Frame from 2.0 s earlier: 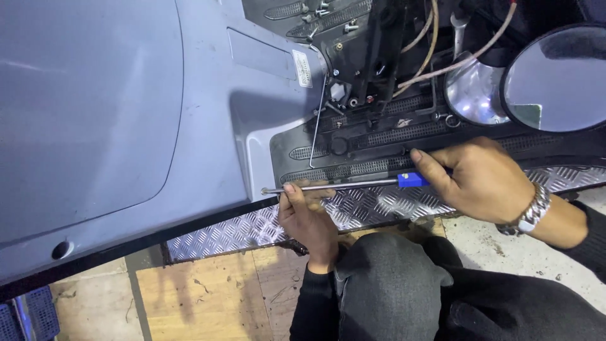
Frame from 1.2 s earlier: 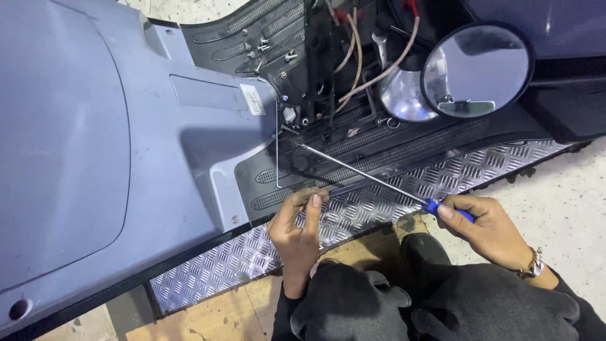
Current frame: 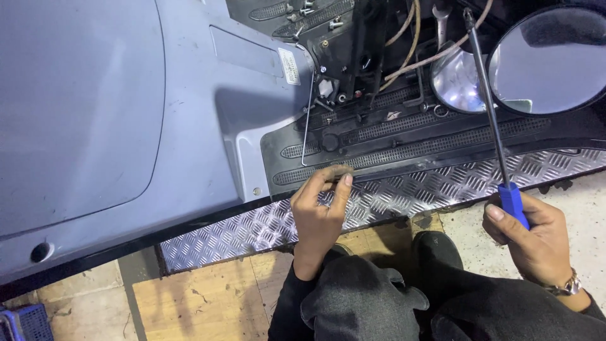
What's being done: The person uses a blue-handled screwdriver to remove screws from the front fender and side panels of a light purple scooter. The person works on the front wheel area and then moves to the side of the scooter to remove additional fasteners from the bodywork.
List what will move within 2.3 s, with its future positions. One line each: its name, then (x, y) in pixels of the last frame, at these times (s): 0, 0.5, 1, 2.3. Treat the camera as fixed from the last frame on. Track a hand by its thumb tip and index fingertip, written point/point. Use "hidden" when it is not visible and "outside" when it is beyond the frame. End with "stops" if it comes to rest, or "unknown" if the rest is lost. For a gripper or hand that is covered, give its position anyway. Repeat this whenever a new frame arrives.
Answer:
blue-handled screwdriver: (499, 152) (494, 155) (488, 154) (457, 171)
left hand: (347, 179)/(347, 169) (304, 132)/(295, 110) (312, 123)/(302, 106) (347, 74)/(344, 70)
right hand: (490, 213)/(505, 225) (487, 212)/(496, 221) (482, 211)/(495, 224) (476, 223)/(476, 225)

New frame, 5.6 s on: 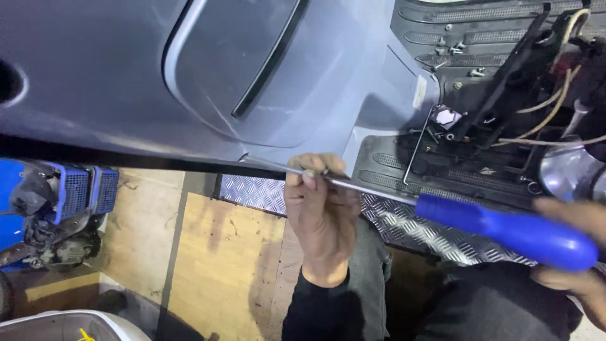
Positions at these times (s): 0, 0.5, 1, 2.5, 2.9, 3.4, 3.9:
blue-handled screwdriver: (417, 204) (417, 207) (420, 207) (412, 217) (425, 214) (461, 200) (424, 190)
left hand: (311, 175)/(318, 167) (327, 179)/(329, 182) (325, 183)/(335, 176) (302, 179)/(324, 178) (314, 173)/(337, 177) (299, 165)/(324, 175) (288, 155)/(316, 159)
right hand: (534, 273)/(548, 204) (532, 223)/(523, 236) (522, 277)/(531, 206) (541, 240)/(500, 233) (529, 272)/(536, 234) outside (534, 233)/(521, 206)

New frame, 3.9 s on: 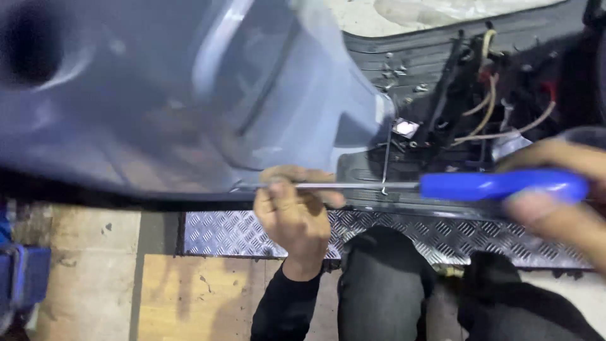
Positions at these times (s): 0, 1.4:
blue-handled screwdriver: (412, 186) (548, 183)
left hand: (277, 177)/(304, 176) (421, 119)/(410, 112)
right hand: (512, 205)/(492, 186) outside

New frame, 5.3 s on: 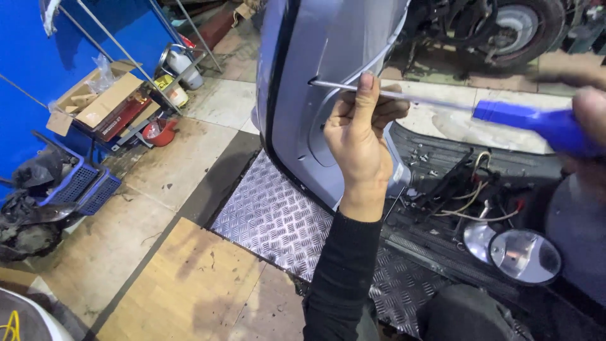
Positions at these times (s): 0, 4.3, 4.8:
left hand: (366, 80)/(378, 84) (334, 75)/(354, 82) (337, 72)/(352, 76)

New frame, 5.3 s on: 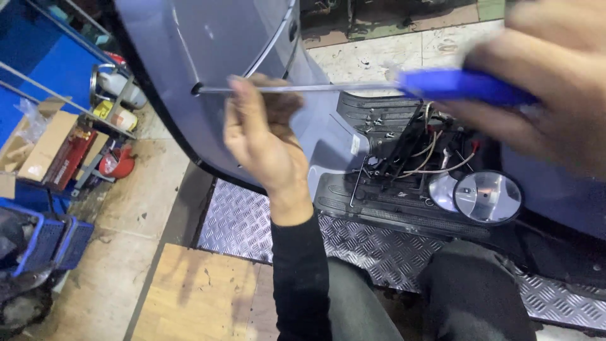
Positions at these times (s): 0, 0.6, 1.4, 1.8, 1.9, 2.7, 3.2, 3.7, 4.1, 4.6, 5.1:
blue-handled screwdriver: (388, 87) (485, 230) (567, 248) outside outside hidden outside outside outside outside hidden
left hand: (246, 86)/(270, 82) (365, 135)/(367, 133) (390, 140)/(384, 140) (385, 94)/(387, 108) (376, 77)/(378, 93) outside outside/(266, 25) outside outside outside outside
right hand: (441, 113)/(476, 83) (518, 272)/(523, 266) outside outside outside unknown

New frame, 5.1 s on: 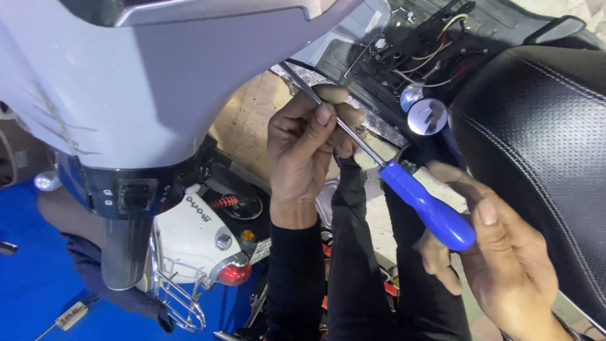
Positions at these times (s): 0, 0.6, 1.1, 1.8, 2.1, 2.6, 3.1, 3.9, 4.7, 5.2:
blue-handled screwdriver: (377, 158) (384, 151) (388, 148) (384, 141) (380, 148) (392, 145) (388, 145) (414, 191) (421, 159) (402, 144)
left hand: (333, 111)/(346, 92) (339, 111)/(344, 106) (338, 112)/(352, 91) (341, 106)/(354, 102) (333, 106)/(343, 98) (337, 93)/(349, 99) (331, 90)/(335, 102) (403, 132)/(397, 141) (394, 22)/(398, 15) (402, 13)/(403, 12)
right hand: (483, 215)/(440, 170) (487, 205)/(419, 198) (485, 203)/(433, 173) (486, 192)/(431, 167) (421, 229)/(444, 186) (467, 204)/(447, 179) (441, 197)/(445, 171) (420, 239)/(405, 237) (411, 192)/(409, 183) (389, 174)/(388, 172)

